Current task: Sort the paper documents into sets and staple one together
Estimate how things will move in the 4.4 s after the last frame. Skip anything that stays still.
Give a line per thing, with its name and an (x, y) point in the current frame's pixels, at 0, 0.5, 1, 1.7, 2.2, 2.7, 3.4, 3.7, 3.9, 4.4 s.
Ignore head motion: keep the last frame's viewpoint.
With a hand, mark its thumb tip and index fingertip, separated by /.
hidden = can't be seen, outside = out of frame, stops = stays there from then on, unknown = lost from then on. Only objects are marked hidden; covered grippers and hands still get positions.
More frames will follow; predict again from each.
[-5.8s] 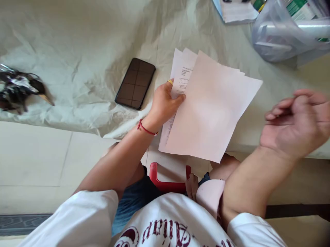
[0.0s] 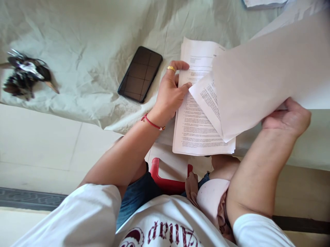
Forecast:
stack of white paper documents: (207, 99) (208, 99) (209, 98) (209, 99) (209, 99) (210, 99) (216, 101) (217, 101) (220, 101) (226, 101)
left hand: (199, 83)/(187, 71) (199, 83)/(187, 69) (197, 83)/(183, 54) (195, 84)/(188, 67) (195, 85)/(190, 79) (196, 85)/(189, 81) (202, 81)/(188, 79) (201, 81)/(188, 79) (200, 82)/(186, 79) (194, 72)/(186, 86)
right hand: (281, 100)/(297, 87) (283, 96)/(292, 83) (285, 109)/(277, 88) (292, 99)/(289, 97) unknown

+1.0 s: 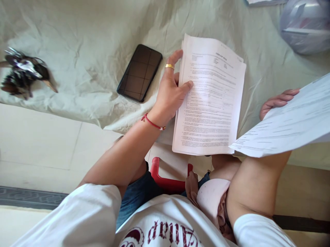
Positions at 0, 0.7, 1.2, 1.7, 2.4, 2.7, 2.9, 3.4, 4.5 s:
stack of white paper documents: (209, 97) (210, 98) (209, 98) (211, 98) (216, 100) (218, 100) (221, 100) (227, 100) (224, 98)
left hand: (198, 82)/(183, 52) (195, 82)/(188, 65) (195, 84)/(190, 77) (196, 84)/(189, 79) (203, 80)/(188, 78) (201, 80)/(188, 78) (200, 81)/(186, 78) (194, 71)/(187, 85) (190, 77)/(176, 86)
right hand: (287, 108)/(278, 87) (293, 98)/(291, 96) unknown

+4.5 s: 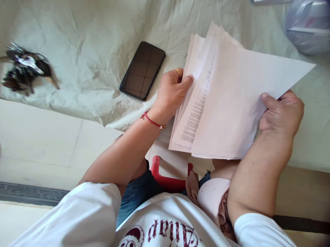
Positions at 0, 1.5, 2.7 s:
stack of white paper documents: (227, 98) (215, 96) (214, 96)
right hand: (260, 95)/(268, 88) (284, 97)/(287, 89) (278, 92)/(285, 91)

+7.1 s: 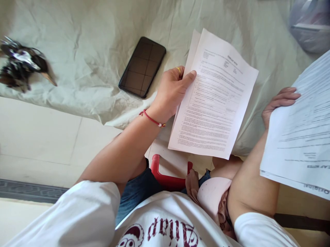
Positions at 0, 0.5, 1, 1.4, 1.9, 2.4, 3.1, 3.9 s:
stack of white paper documents: (214, 97) (214, 98) (216, 98) (232, 89) (226, 99) (225, 95) (217, 91) hidden
left hand: (199, 70)/(181, 81) (196, 71)/(182, 83) (196, 70)/(184, 84) (196, 72)/(183, 84) (195, 76)/(186, 86) (193, 65)/(188, 80) (206, 68)/(198, 69) (250, 73)/(214, 71)

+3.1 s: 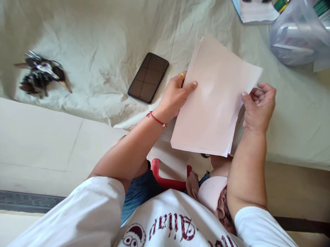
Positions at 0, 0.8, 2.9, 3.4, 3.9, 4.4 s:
stack of white paper documents: (212, 97) outside (215, 110) (218, 119) (218, 118) (224, 128)
left hand: (203, 79)/(196, 80) (233, 85)/(209, 83) (200, 81)/(198, 92) (214, 94)/(206, 101) (213, 94)/(205, 102) (202, 100)/(197, 105)
right hand: (239, 95)/(257, 87) (298, 99)/(319, 86) unknown

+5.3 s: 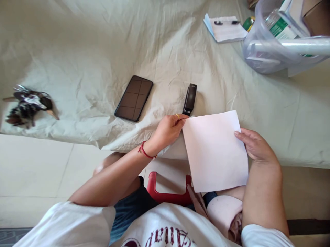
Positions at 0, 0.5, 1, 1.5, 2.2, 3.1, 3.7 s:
stack of white paper documents: (216, 151) (213, 154) (212, 153) (212, 154) (211, 151) (202, 152) (200, 146)
left hand: (186, 120)/(192, 122) (178, 120)/(182, 117) (179, 120)/(177, 123) (180, 119)/(177, 123) (181, 122)/(182, 124) (180, 126)/(180, 128) (179, 123)/(178, 127)
right hand: (232, 132)/(226, 132) (226, 130)/(222, 130) (225, 130)/(221, 130) (225, 130)/(224, 130) (226, 126)/(227, 128) unknown

